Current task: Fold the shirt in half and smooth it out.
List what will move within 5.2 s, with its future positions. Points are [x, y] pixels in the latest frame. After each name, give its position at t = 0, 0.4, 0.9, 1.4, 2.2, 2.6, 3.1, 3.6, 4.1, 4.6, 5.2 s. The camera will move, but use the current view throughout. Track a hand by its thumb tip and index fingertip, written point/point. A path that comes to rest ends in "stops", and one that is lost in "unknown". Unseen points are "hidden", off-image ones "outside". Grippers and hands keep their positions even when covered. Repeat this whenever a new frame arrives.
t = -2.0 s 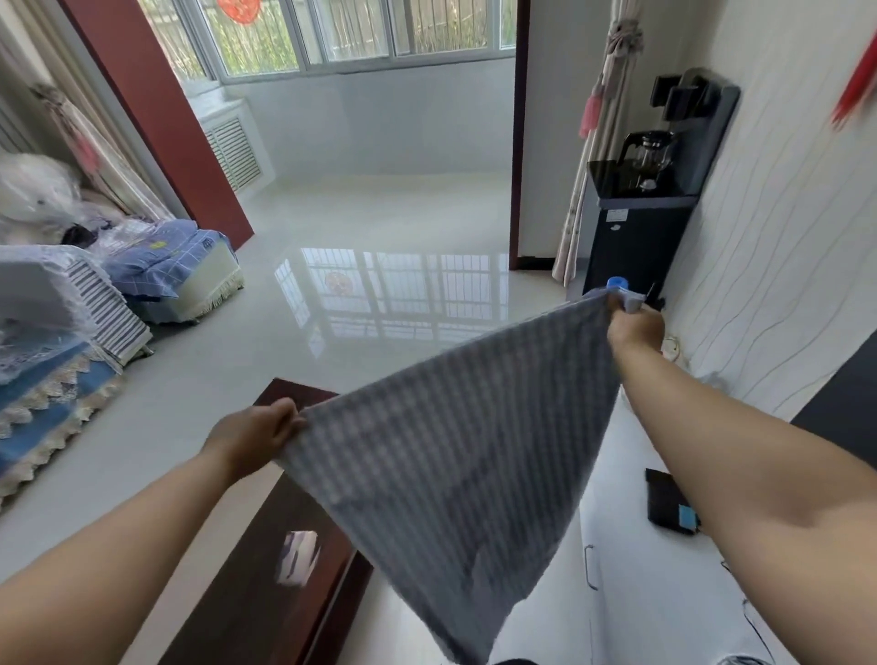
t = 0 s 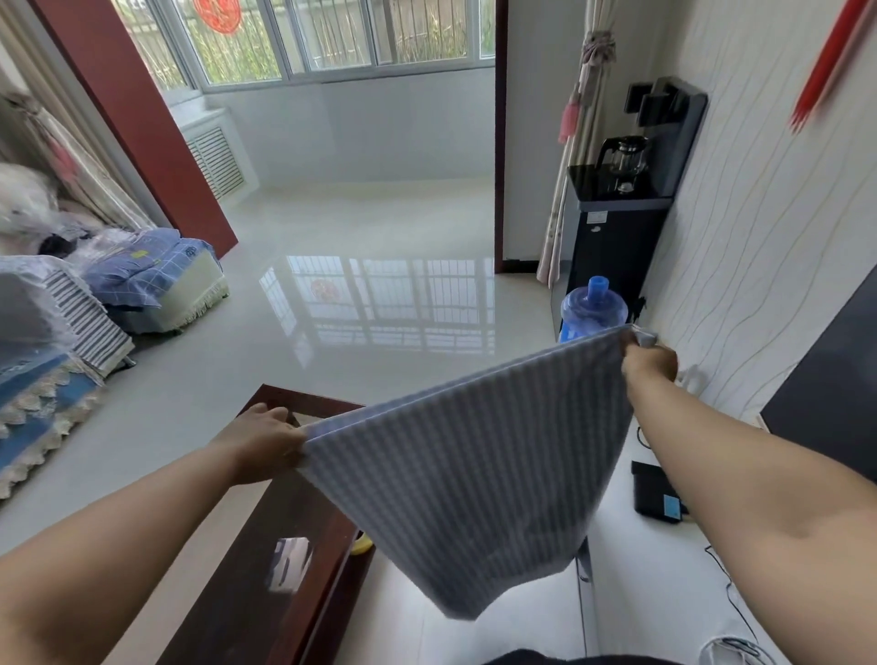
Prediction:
blue-gray checked shirt: [480, 466] [477, 452] [456, 455] [450, 471] [457, 443] [450, 437] [419, 446] [429, 417] [433, 406] [471, 464] [488, 452]
left hand: [307, 457]/[298, 449] [309, 440]/[296, 438] [286, 361]/[272, 369] [282, 374]/[270, 382] [335, 512]/[330, 485] [385, 407]/[377, 425] [360, 353]/[383, 349] [329, 334]/[350, 329] [344, 332]/[362, 333] [391, 396]/[385, 378] [410, 363]/[401, 364]
right hand: [635, 335]/[629, 343] [629, 331]/[627, 342] [624, 356]/[638, 376] [618, 354]/[627, 371] [494, 309]/[500, 323] [523, 291]/[529, 290] [523, 420]/[530, 427] [484, 391]/[479, 380] [489, 372]/[491, 376] [485, 351]/[481, 354] [567, 365]/[561, 365]

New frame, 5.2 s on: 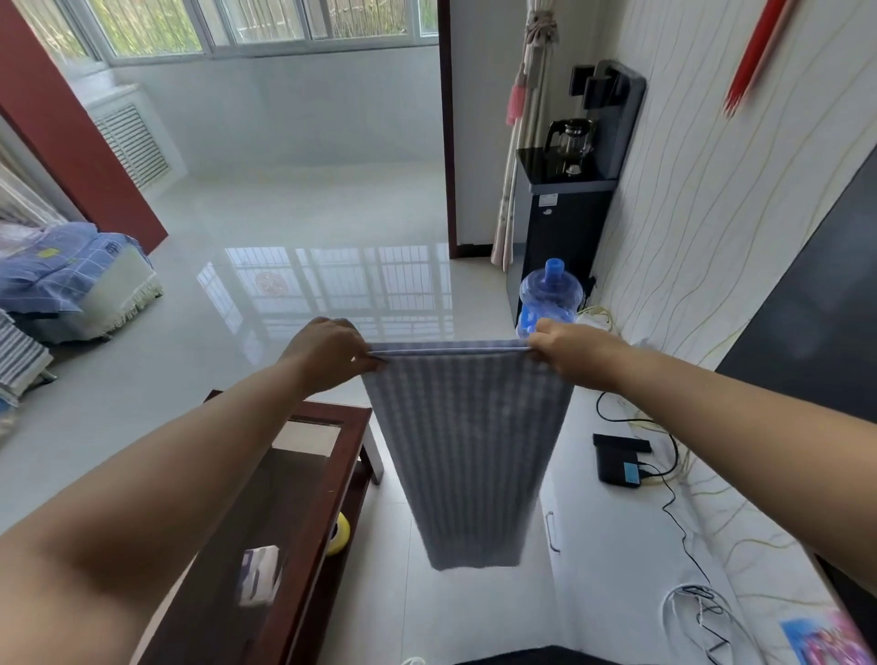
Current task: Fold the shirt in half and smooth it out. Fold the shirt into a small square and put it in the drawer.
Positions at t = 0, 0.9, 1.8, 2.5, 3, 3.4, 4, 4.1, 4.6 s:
blue-gray checked shirt: [469, 446] [434, 431] [526, 418] [521, 376] [500, 397] [468, 481] [455, 471] [455, 469] [432, 508]
left hand: [382, 361]/[372, 362] [346, 320]/[318, 327] [516, 342]/[504, 344] [430, 425]/[432, 429] [445, 397]/[443, 421] [440, 352]/[440, 369] [380, 402]/[389, 422] [378, 413]/[389, 434] [357, 449]/[367, 467]
right hand: [541, 352]/[535, 351] [494, 379]/[508, 370] [507, 347]/[505, 345] [497, 229]/[492, 234] [585, 227]/[618, 198] [530, 429]/[509, 474] [560, 411]/[513, 440] [545, 419]/[510, 448] [506, 444]/[506, 459]

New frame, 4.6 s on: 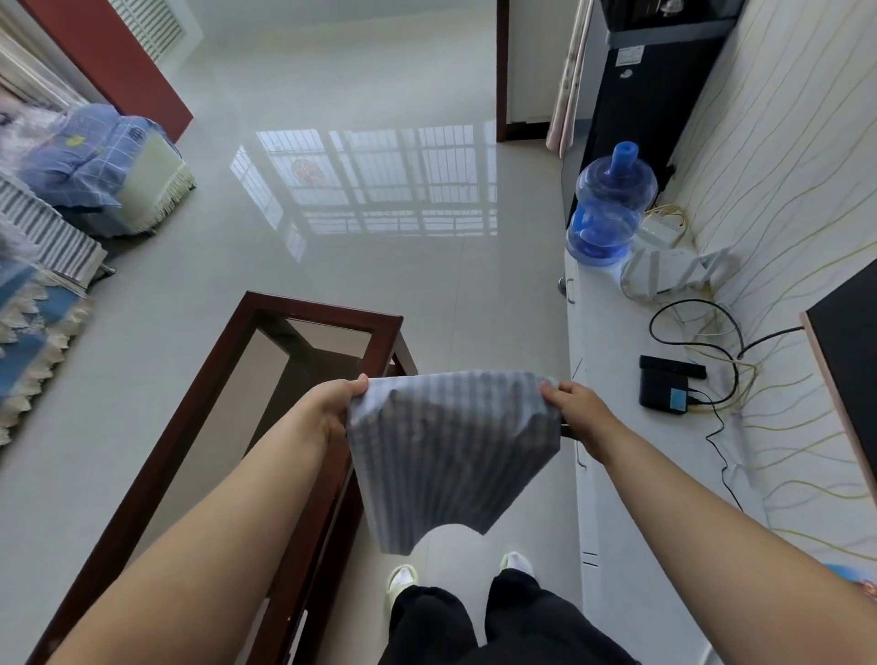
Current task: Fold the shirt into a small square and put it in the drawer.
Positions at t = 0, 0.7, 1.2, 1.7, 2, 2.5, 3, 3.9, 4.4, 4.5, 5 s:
blue-gray checked shirt: [449, 446] [465, 441] [598, 363] [655, 475] [627, 499] [625, 507] [617, 542] [620, 511] [617, 512] [622, 515] [645, 527]
left hand: [370, 380]/[380, 400] [401, 404]/[410, 416] [507, 306]/[513, 309] [590, 508]/[587, 514] [587, 527]/[582, 535] [581, 508]/[580, 493] [594, 570]/[604, 539] [561, 483]/[563, 471] [577, 482]/[582, 497] [584, 479]/[589, 489] [596, 510]/[592, 494]
right hand: [538, 383]/[537, 399] [558, 395]/[557, 416] [713, 292]/[712, 286] [750, 522]/[771, 514] [613, 501]/[640, 485] [599, 507]/[630, 492] [628, 552]/[650, 543] [645, 480]/[665, 474] [648, 483]/[662, 484] [663, 487]/[676, 487] [715, 539]/[736, 536]

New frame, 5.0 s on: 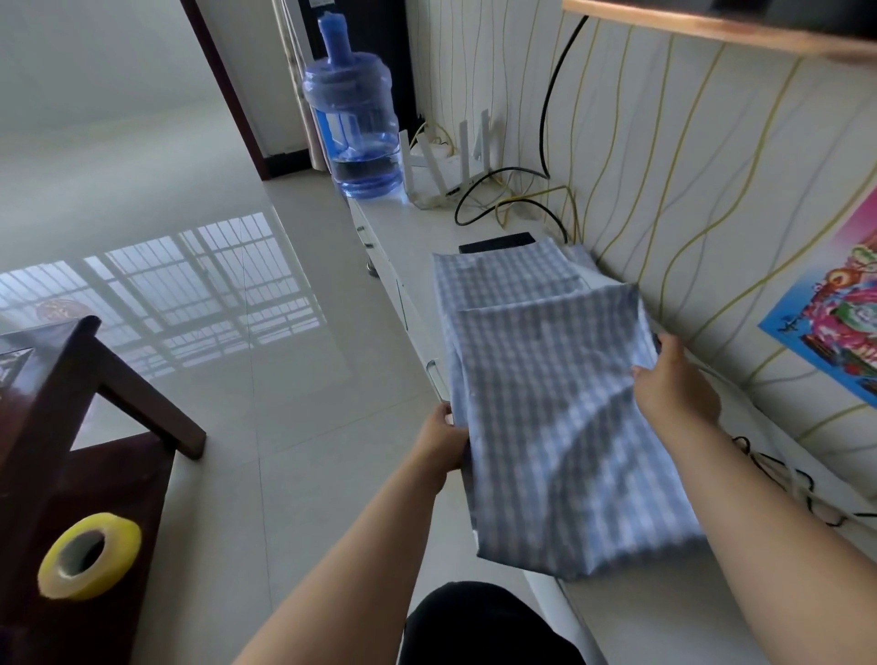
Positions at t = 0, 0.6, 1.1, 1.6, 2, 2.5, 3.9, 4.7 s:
blue-gray checked shirt: [559, 411] [569, 428] [578, 387] [534, 374] [494, 371] [230, 422] [134, 510] [199, 511]
left hand: [484, 429]/[470, 413] [470, 404]/[469, 398] [486, 351]/[493, 331] [462, 352]/[456, 368] [437, 355]/[428, 309] outside/[13, 213] outside [22, 462]/[102, 463]
right hand: [644, 365]/[663, 347] [659, 392]/[681, 375] [673, 301]/[678, 305] [592, 380]/[635, 352] [541, 357]/[587, 350] [324, 363]/[275, 411] [204, 443]/[190, 403] [200, 295]/[191, 322]

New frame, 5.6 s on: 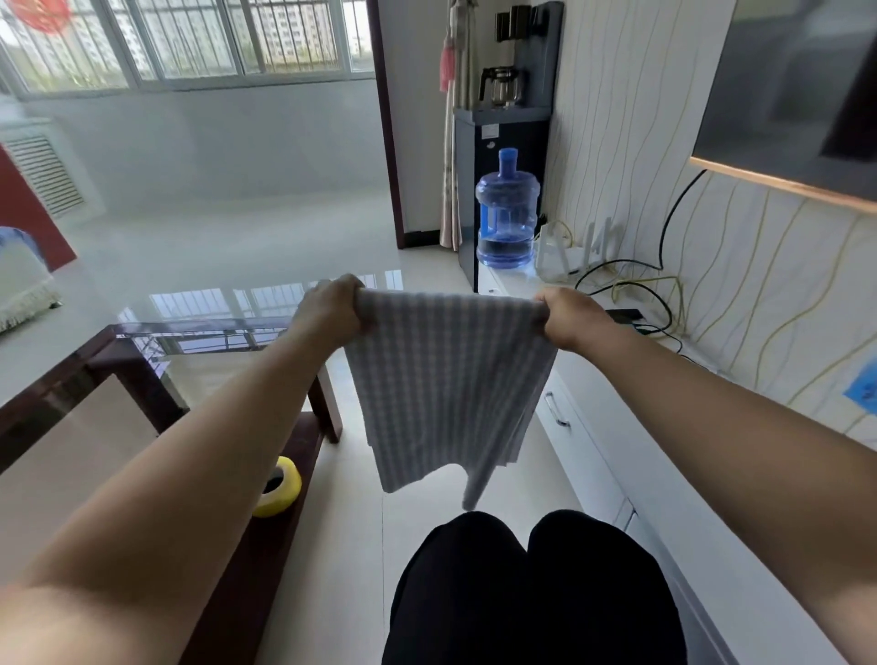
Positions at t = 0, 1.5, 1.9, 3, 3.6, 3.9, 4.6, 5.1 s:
blue-gray checked shirt: [449, 377] [672, 439] [675, 434] [646, 403] [648, 398] [643, 401] [632, 373] [626, 392]
left hand: [362, 320]/[361, 292] [614, 398]/[574, 403] [598, 422]/[594, 441] [581, 431]/[570, 446] [564, 432]/[576, 382] [555, 428]/[586, 417] [551, 367]/[544, 391] [539, 378]/[533, 405]
right hand: [546, 321]/[533, 315] [715, 343]/[747, 337] [718, 327]/[724, 315] [618, 459]/[610, 433] [656, 480]/[620, 439] [649, 412]/[643, 419] [705, 405]/[719, 415] [716, 402]/[725, 434]

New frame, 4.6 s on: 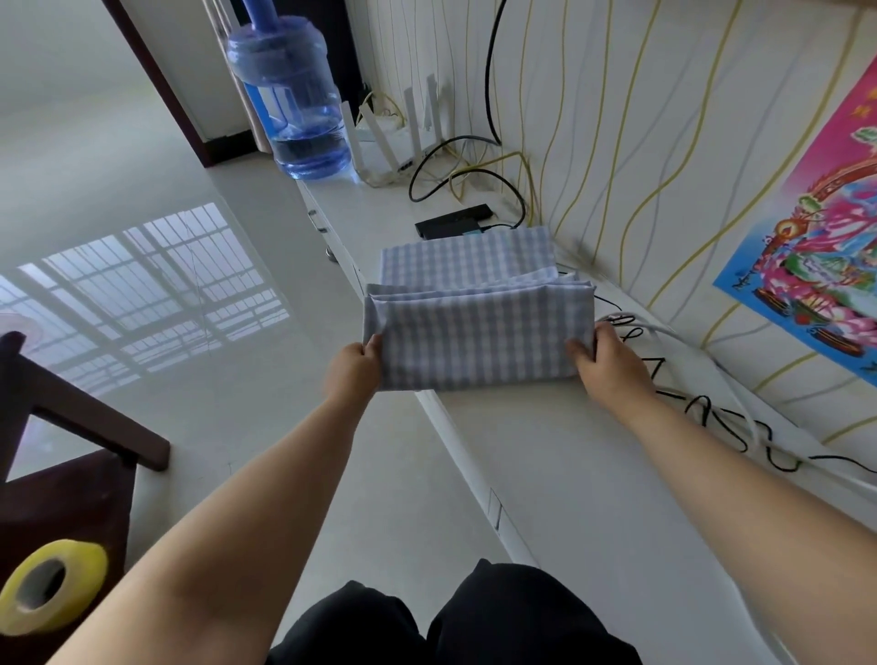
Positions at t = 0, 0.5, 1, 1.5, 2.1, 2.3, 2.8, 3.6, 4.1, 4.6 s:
blue-gray checked shirt: [477, 315] [470, 350] [464, 350] [468, 351] [468, 388] [466, 378] [466, 375] [473, 380] [469, 380] [476, 365]
left hand: [373, 333]/[375, 364] [358, 355]/[357, 397] [375, 370]/[369, 399] [378, 381]/[371, 378] [336, 385]/[365, 402] [370, 383]/[355, 403] [358, 365]/[355, 371] [376, 345]/[367, 321] [409, 331]/[370, 315] [345, 255]/[361, 265]
right hand: [567, 340]/[584, 345] [578, 340]/[592, 378] [500, 361]/[496, 320] [470, 441]/[475, 372] [501, 411]/[511, 411] [530, 295]/[531, 352] [543, 401]/[561, 385] [566, 367]/[586, 331] [474, 353]/[488, 322] [489, 335]/[538, 330]

